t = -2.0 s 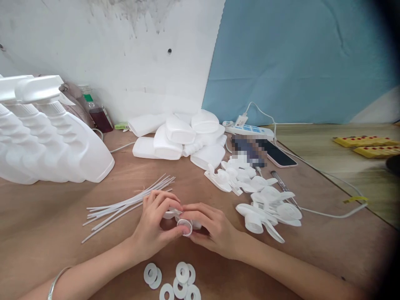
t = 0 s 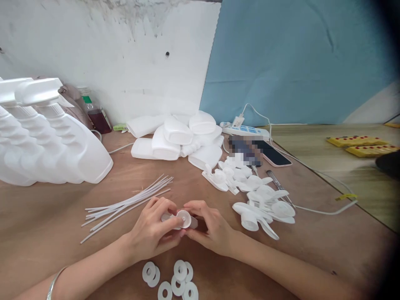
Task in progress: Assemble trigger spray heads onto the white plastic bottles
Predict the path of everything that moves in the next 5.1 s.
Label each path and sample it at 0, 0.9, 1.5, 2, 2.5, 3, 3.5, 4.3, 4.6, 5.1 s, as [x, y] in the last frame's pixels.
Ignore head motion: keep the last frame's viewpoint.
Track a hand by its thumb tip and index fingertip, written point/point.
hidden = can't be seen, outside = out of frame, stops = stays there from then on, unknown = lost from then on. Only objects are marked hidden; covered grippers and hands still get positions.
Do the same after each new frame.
thin white dip tube: hidden hidden hidden [136, 198] [135, 188] [133, 171] [144, 176] [177, 182] [213, 212] [257, 229]
left hand: [178, 226]/[182, 224] [156, 201]/[154, 201] [116, 203]/[121, 211] [115, 204]/[121, 210] unknown
right hand: [185, 230]/[186, 209] [184, 229]/[182, 212] [185, 229]/[182, 214] [185, 229]/[182, 214] [184, 230]/[179, 211] [184, 230]/[179, 211] [184, 230]/[179, 211] [185, 230]/[177, 211] [185, 231]/[179, 216] [186, 231]/[180, 219]

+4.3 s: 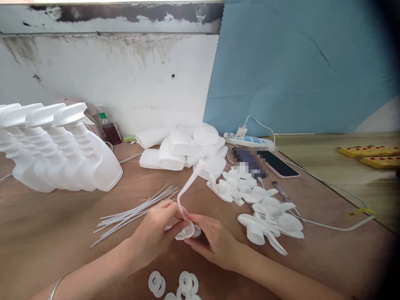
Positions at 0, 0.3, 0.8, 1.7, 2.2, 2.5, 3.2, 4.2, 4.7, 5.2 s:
white trigger spray head: [187, 232] [190, 233] [193, 232] [185, 230] [186, 229] [197, 224] [193, 237] [194, 245] [204, 218] [217, 203]
thin white dip tube: [182, 192] [217, 222] [260, 240] [209, 185] [208, 182] [188, 165] [170, 178] [166, 187] [162, 176] [175, 181]
white plastic bottle: [182, 142] [182, 142] [182, 142] [186, 143] [185, 140] [178, 119] [46, 97] [68, 108] [41, 106] [43, 115]
left hand: [184, 220]/[185, 223] [186, 221]/[186, 227] [186, 225]/[185, 229] [197, 154]/[180, 132] [184, 149]/[191, 143] [179, 126]/[167, 105] outside [10, 80]/[18, 94] outside [7, 97]/outside
right hand: [189, 239]/[182, 219] [190, 240]/[184, 225] [191, 240]/[185, 228] [193, 239]/[188, 221] [194, 238]/[189, 222] [203, 226]/[195, 208] [198, 232]/[188, 216] [199, 240]/[185, 223] [204, 212]/[201, 202] [216, 196]/[211, 195]

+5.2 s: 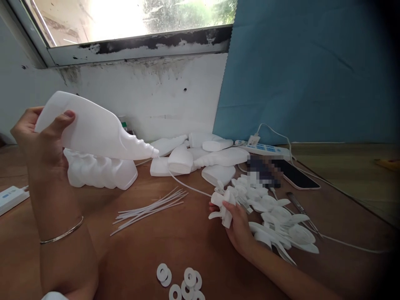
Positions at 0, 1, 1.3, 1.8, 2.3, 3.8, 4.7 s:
white trigger spray head: [223, 207] [218, 211] [216, 214] [217, 216] [217, 214] [214, 218] [220, 235]
white plastic bottle: [91, 127] [180, 159] [181, 165] [183, 162] [178, 170] [178, 170] [185, 170]
left hand: [74, 117]/[56, 113] [172, 137]/[165, 139] [174, 145]/[169, 144] [162, 146]/[167, 146] [167, 149]/[155, 149] [164, 152]/[162, 136] [171, 144]/[174, 137]
right hand: [222, 200]/[218, 199] [215, 206]/[215, 196] [211, 210]/[211, 202] [213, 206]/[211, 204] [212, 210]/[214, 205] [213, 211]/[205, 206] [218, 200]/[206, 216]

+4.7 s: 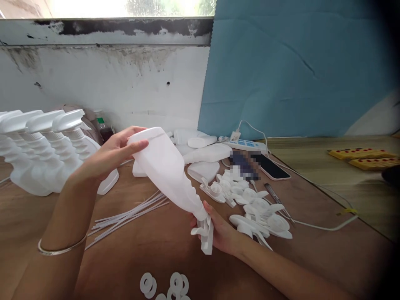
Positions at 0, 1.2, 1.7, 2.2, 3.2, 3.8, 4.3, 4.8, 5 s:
white trigger spray head: [205, 234] [218, 264] [225, 285] [213, 217] [174, 147] [196, 167] [193, 161] [201, 170] [203, 164]
white plastic bottle: [167, 169] [195, 193] [185, 192] [158, 179] [173, 202] [186, 213] [186, 212] [182, 215] [179, 218]
left hand: [148, 141]/[153, 133] [183, 204]/[232, 195] [217, 282]/[221, 275] [198, 211]/[207, 215] [159, 161]/[170, 145] [202, 222]/[210, 192] [216, 190]/[214, 180] [202, 188]/[211, 173] [199, 179]/[208, 173]
right hand: [202, 198]/[191, 215] [213, 230]/[194, 249] unknown

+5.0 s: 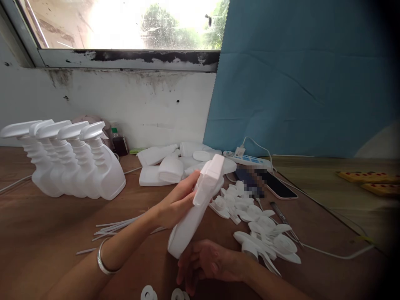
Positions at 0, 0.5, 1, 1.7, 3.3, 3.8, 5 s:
white trigger spray head: [210, 177] [148, 131] [113, 125] [117, 133] hidden [116, 137] [108, 133]
white plastic bottle: [187, 226] [170, 193] [150, 180] [128, 179] hidden [123, 180] [119, 178]
left hand: [206, 190]/[214, 186] [177, 159]/[167, 147] [138, 139]/[135, 136] [142, 135]/[136, 132] unknown
right hand: [214, 267]/[182, 267] [214, 267]/[182, 266] [212, 266]/[182, 265] [213, 268]/[181, 266] [211, 269]/[181, 265] [211, 269]/[181, 265] [205, 263]/[182, 260]

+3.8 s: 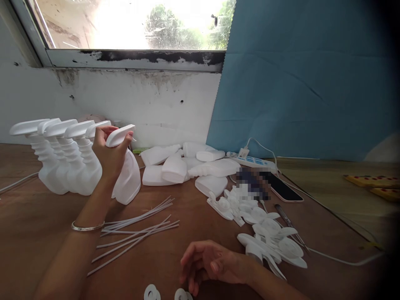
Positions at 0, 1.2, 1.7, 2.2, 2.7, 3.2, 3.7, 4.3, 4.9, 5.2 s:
white trigger spray head: [121, 136] [113, 132] stops
white trigger spray head: [220, 208] [220, 208] [220, 208] [220, 208] [219, 203] [210, 204] [196, 206] [188, 217] stops
white ring gasket: hidden hidden hidden hidden hidden hidden [184, 248] [183, 235] [190, 231] [188, 234]
left hand: [131, 134]/[119, 130] [117, 133]/[106, 128] [110, 133]/[96, 118] [209, 275]/[223, 263] [195, 295]/[214, 267] [190, 276]/[201, 237] [178, 257]/[183, 247] [185, 243]/[188, 230] [186, 249]/[194, 221] [182, 240]/[187, 231]
right hand: [216, 270]/[185, 265] [210, 264]/[185, 261] [199, 242]/[191, 232] [205, 222]/[208, 204] [209, 220]/[208, 208] [212, 219]/[206, 206] [203, 224]/[195, 212] [187, 244]/[185, 227] stops

